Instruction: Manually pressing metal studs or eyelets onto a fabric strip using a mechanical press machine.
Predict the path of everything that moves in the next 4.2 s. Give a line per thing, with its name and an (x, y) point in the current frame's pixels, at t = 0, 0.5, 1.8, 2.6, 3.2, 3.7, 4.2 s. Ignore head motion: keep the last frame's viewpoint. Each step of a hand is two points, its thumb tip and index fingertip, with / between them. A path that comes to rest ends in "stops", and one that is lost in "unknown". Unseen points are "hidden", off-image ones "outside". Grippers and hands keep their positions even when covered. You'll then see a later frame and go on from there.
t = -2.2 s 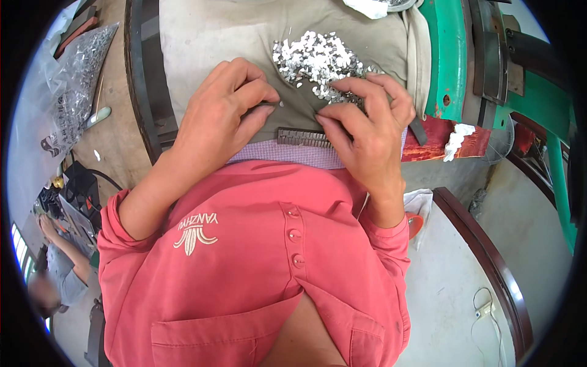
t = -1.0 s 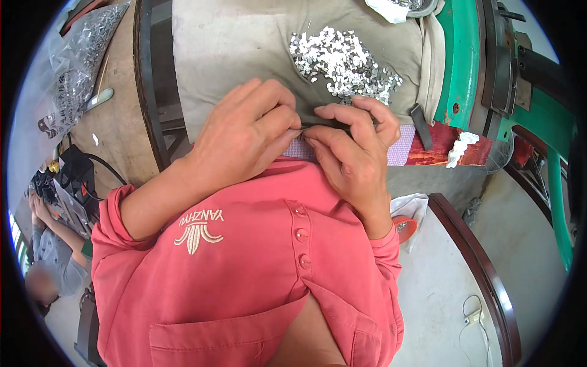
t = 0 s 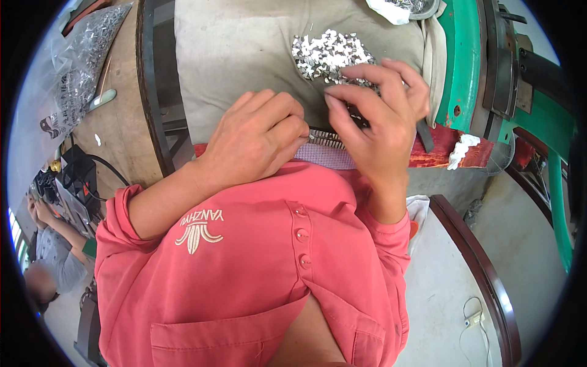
left hand: (295, 141)/(295, 133) (299, 147)/(301, 132) (290, 149)/(297, 127) (283, 159)/(294, 149) (280, 102)/(280, 92) (272, 102)/(275, 92) (268, 100)/(269, 91)
right hand: (334, 102)/(336, 95) (336, 123)/(339, 116) (332, 136)/(335, 133) (347, 135)/(352, 128) (343, 112)/(347, 107) (344, 149)/(349, 144) (335, 93)/(339, 89)

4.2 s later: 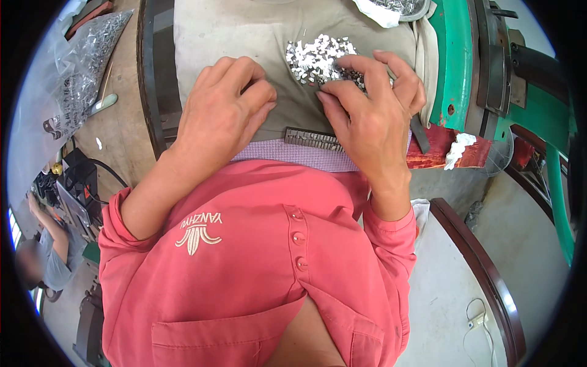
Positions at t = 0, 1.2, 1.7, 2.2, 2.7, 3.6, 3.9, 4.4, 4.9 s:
slotted dark metal jig bar: (320, 140) (326, 142) (325, 141) (323, 141) (321, 145) (314, 146) (306, 144) stops
left hand: (265, 104)/(265, 96) (299, 145)/(300, 136) (303, 153)/(306, 134) (300, 144)/(302, 134) (289, 154)/(296, 135) (294, 151)/(295, 141) (279, 99)/(288, 85) (277, 92)/(283, 81) (285, 85)/(286, 78)
right hand: (330, 97)/(333, 92) (355, 146)/(360, 142) (334, 154)/(341, 150) (342, 148)/(346, 142) (359, 143)/(363, 135) (317, 112)/(322, 106) (321, 115)/(324, 110) (345, 135)/(353, 132) (324, 152)/(330, 148)

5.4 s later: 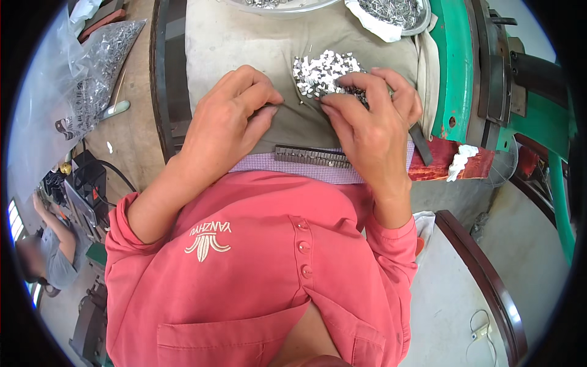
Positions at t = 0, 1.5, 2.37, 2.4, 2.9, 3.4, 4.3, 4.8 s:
slotted dark metal jig bar: (313, 157) (313, 157) (313, 157) (313, 157) (331, 159) (336, 159) (321, 156) (329, 158)
left hand: (267, 111)/(272, 101) (276, 113)/(279, 103) (276, 139)/(275, 130) (279, 140)/(278, 132) (314, 173)/(317, 166) (317, 164)/(320, 156) (308, 150)/(311, 140) (320, 164)/(324, 155)
right hand: (334, 109)/(333, 103) (337, 138)/(345, 135) (331, 114)/(333, 111) (330, 116)/(333, 113) (333, 125)/(339, 120) (349, 165)/(361, 161) (344, 164)/(345, 161) (353, 166)/(359, 160)

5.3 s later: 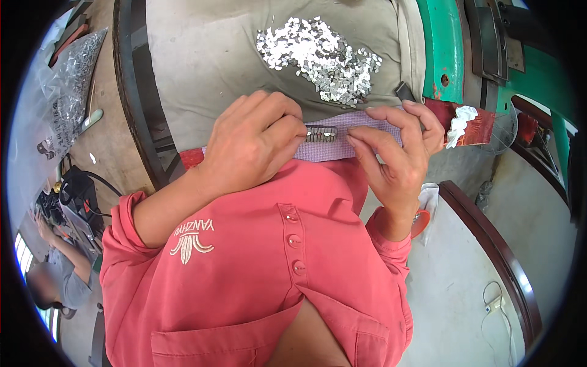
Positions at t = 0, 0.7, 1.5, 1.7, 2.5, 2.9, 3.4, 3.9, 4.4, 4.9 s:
slotted dark metal jig bar: (312, 134) (304, 135) (309, 137) (313, 134) (308, 134) (311, 134) (318, 134) (306, 135) (309, 136) (298, 136)
left hand: (292, 139)/(294, 133) (290, 148)/(291, 131) (290, 142)/(295, 132) (293, 141)/(298, 134) (294, 146)/(296, 132) (292, 147)/(292, 135) (302, 139)/(299, 132) (286, 149)/(286, 128) (287, 144)/(283, 133) (253, 152)/(258, 129)
right hand: (351, 139)/(355, 133) (333, 148)/(333, 141) (326, 140)/(327, 132) (344, 138)/(346, 130) (338, 141)/(340, 133) (338, 145)/(340, 138) (336, 146)/(338, 142) (333, 141)/(336, 137) (335, 144)/(335, 140) (337, 152)/(339, 143)

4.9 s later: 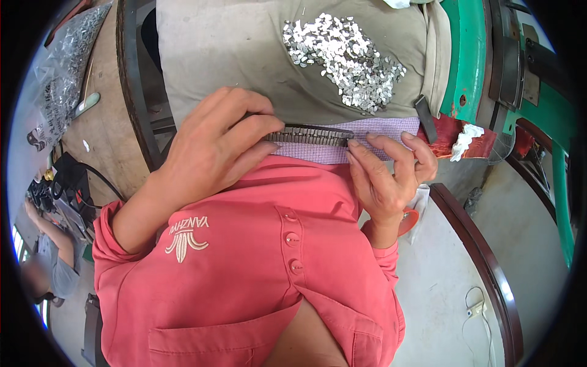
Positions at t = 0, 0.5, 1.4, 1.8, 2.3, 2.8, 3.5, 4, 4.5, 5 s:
slotted dark metal jig bar: (310, 136) (304, 134) (309, 136) (308, 139) (313, 120) (313, 120) (310, 119) stops
left hand: (263, 149)/(273, 126) (263, 154)/(296, 136) (253, 145)/(258, 125) (253, 145)/(258, 125) (257, 130)/(262, 103) (254, 127)/(262, 102) (250, 122)/(256, 100) (253, 123)/(256, 101) (258, 127)/(259, 103) (261, 131)/(259, 106)
right hand: (347, 155)/(351, 146) (325, 153)/(319, 145) (343, 152)/(356, 136) (345, 153)/(356, 143) (350, 137)/(361, 123) (347, 137)/(361, 121) (347, 139)/(363, 125) (354, 141)/(367, 138) (322, 132)/(319, 124) (332, 126)/(333, 115)

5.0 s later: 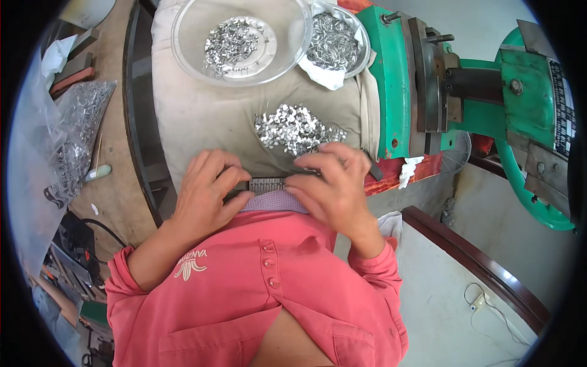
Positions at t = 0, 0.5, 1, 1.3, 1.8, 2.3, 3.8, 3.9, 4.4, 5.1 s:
left hand: (244, 197)/(242, 179) (245, 194)/(243, 168) (242, 191)/(243, 162) (241, 190)/(243, 160) (240, 187)/(243, 159) (233, 188)/(235, 162) (356, 34)/(356, 24) (357, 33)/(356, 23) (368, 22)/(361, 16) (350, 23)/(348, 10)
right hand: (297, 187)/(296, 179) (359, 67)/(362, 59) (363, 62)/(368, 65) (357, 64)/(357, 64) (349, 65)/(348, 60) (337, 64)/(338, 61) (367, 29)/(355, 31) (367, 28)/(356, 30) (371, 25)/(355, 20) (365, 26)/(355, 27)

